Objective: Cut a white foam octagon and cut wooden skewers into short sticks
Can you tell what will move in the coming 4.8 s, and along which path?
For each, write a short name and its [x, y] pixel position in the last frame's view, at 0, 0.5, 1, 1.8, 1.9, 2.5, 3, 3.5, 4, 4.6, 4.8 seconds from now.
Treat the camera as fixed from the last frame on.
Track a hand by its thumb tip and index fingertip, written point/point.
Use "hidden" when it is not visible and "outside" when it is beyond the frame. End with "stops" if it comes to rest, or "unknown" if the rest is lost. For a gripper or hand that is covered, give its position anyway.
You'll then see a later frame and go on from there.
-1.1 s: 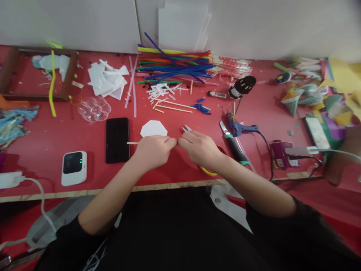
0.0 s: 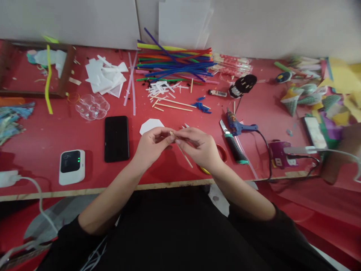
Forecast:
scissors with yellow and red handles: [202, 149] [202, 149] [202, 149] [202, 149] [202, 149] [202, 149] [202, 149] [202, 149] [203, 146] [213, 153] [209, 154]
long wooden skewer: [183, 153] [193, 133] [196, 128] [181, 133] [180, 133] [179, 138] [180, 138] [179, 137] [181, 138] stops
left hand: [178, 137]/[175, 134] [177, 140]/[175, 139] [173, 137]/[171, 140] [172, 143]/[175, 128] [173, 143]/[178, 133] [175, 140]/[177, 140] [175, 140]/[178, 140] [177, 140]/[177, 139] stops
right hand: [178, 141]/[170, 134] [184, 136]/[174, 135] [176, 136]/[176, 136] [175, 139]/[173, 141] [175, 140]/[173, 142] [174, 140]/[175, 145] [177, 140]/[173, 143] [201, 145]/[198, 142] [209, 159]/[208, 148] [213, 159]/[217, 151] [212, 159]/[214, 150]

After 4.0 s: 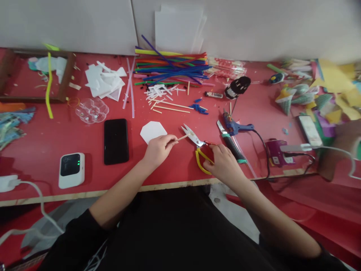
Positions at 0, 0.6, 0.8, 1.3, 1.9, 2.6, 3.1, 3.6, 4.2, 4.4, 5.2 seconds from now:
scissors with yellow and red handles: [200, 145] [210, 152] [207, 153] [203, 146] [205, 146] [211, 160] [211, 163] [214, 152] [205, 155] [202, 154] [206, 157]
long wooden skewer: [179, 139] [181, 136] [181, 138] [181, 137] [182, 128] [181, 149] [182, 147] [192, 130] [189, 125] [187, 122] [196, 118]
left hand: [176, 142]/[177, 141] [177, 141]/[177, 140] [177, 141]/[177, 141] [175, 141]/[177, 140] [177, 141]/[177, 141] [185, 165]/[181, 164] [185, 162]/[180, 163] [176, 143]/[178, 145] [175, 135]/[177, 143] [173, 134]/[172, 145] [181, 135]/[176, 150]
right hand: [208, 159]/[207, 148] [211, 159]/[215, 151] [211, 159]/[212, 150] [209, 151]/[212, 143] [210, 150]/[212, 147] [218, 172]/[224, 168] [212, 174]/[232, 169] [210, 162]/[226, 166] [198, 163]/[216, 166] [196, 163]/[214, 166] [203, 164]/[218, 165]

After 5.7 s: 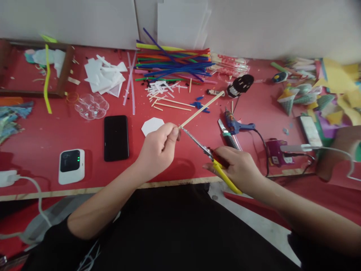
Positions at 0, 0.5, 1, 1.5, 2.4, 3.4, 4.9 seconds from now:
scissors with yellow and red handles: [211, 155] [214, 156] [212, 154] [212, 157] [211, 160] [209, 157] [206, 136]
long wooden skewer: [200, 111] [202, 113] [206, 116] [215, 127] [211, 131] [200, 125] [182, 141]
left hand: [177, 130]/[177, 142] [180, 134]/[173, 150] [176, 137]/[179, 146] [180, 145]/[182, 153] [187, 150]/[182, 159] [183, 145]/[173, 156] [166, 148]/[172, 144]
right hand: [204, 163]/[223, 165] [206, 164]/[217, 161] [204, 162]/[216, 158] [202, 165]/[214, 159] [203, 162]/[210, 160] [202, 164]/[211, 160] [185, 144]/[181, 147]

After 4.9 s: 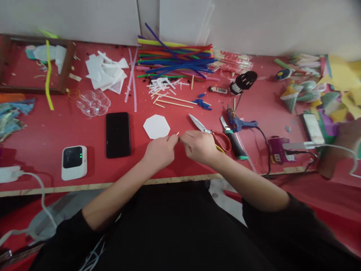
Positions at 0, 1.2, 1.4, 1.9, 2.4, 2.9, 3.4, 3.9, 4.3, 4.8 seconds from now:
long wooden skewer: [183, 139] [188, 135] [185, 137] [173, 136] [171, 137] [179, 128] [180, 142] [180, 141] [181, 142] [178, 141]
short wooden stick: [177, 135] [177, 135] [177, 135] [169, 135] [172, 136] [174, 136] hidden hidden hidden hidden
left hand: [167, 145]/[173, 142] [174, 131]/[174, 128] [170, 126]/[173, 124] [164, 135]/[167, 134] [169, 135]/[171, 135] [177, 140]/[176, 135] [175, 142]/[177, 128] [172, 144]/[179, 135] [173, 145]/[179, 134] [181, 143]/[180, 142]
right hand: [186, 142]/[183, 145] [187, 136]/[185, 136] [184, 137]/[180, 140] [175, 136]/[170, 138] [174, 138]/[172, 139] [190, 134]/[186, 125] [180, 142]/[176, 143] [179, 141]/[177, 144] [181, 142]/[178, 141] [215, 146]/[215, 139]

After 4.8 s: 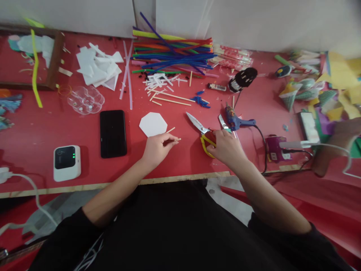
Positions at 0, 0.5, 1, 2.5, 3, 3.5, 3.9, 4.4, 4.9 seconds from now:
scissors with yellow and red handles: [205, 132] [208, 154] [213, 161] [210, 152] [201, 139] stops
long wooden skewer: [175, 140] [177, 148] [175, 147] [180, 137] [176, 143] [175, 139] stops
left hand: [178, 142]/[177, 142] [180, 161]/[173, 160] [176, 161]/[183, 141] [175, 144]/[181, 130] [176, 141]/[178, 142] [173, 141]/[171, 135] [173, 141]/[173, 132] [171, 141]/[173, 129] [175, 141]/[172, 135]
right hand: [213, 145]/[213, 138] [209, 162]/[215, 157] [216, 175]/[225, 168] [209, 161]/[220, 158] [206, 149]/[210, 141] [176, 140]/[174, 141] [178, 139]/[174, 142] [178, 140]/[174, 142] [211, 152]/[211, 146]

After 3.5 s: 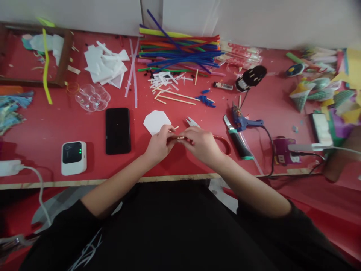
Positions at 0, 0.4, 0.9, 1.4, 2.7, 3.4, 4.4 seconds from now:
scissors with yellow and red handles: [204, 136] [204, 136] [204, 136] [205, 137] [217, 163] [216, 162] [217, 159]
long wooden skewer: [179, 138] [179, 138] [180, 139] [179, 138] [176, 150] [181, 151] [181, 148]
left hand: [176, 139]/[174, 133] [176, 139]/[177, 130] [175, 139]/[177, 127] [178, 139]/[175, 133] [179, 165]/[186, 141] [183, 165]/[190, 143] [183, 162]/[192, 139]
right hand: [180, 138]/[177, 139] [182, 138]/[178, 140] [181, 139]/[177, 140] [215, 151]/[215, 145] [221, 174]/[235, 175] [220, 172]/[235, 172] [220, 170]/[233, 171]

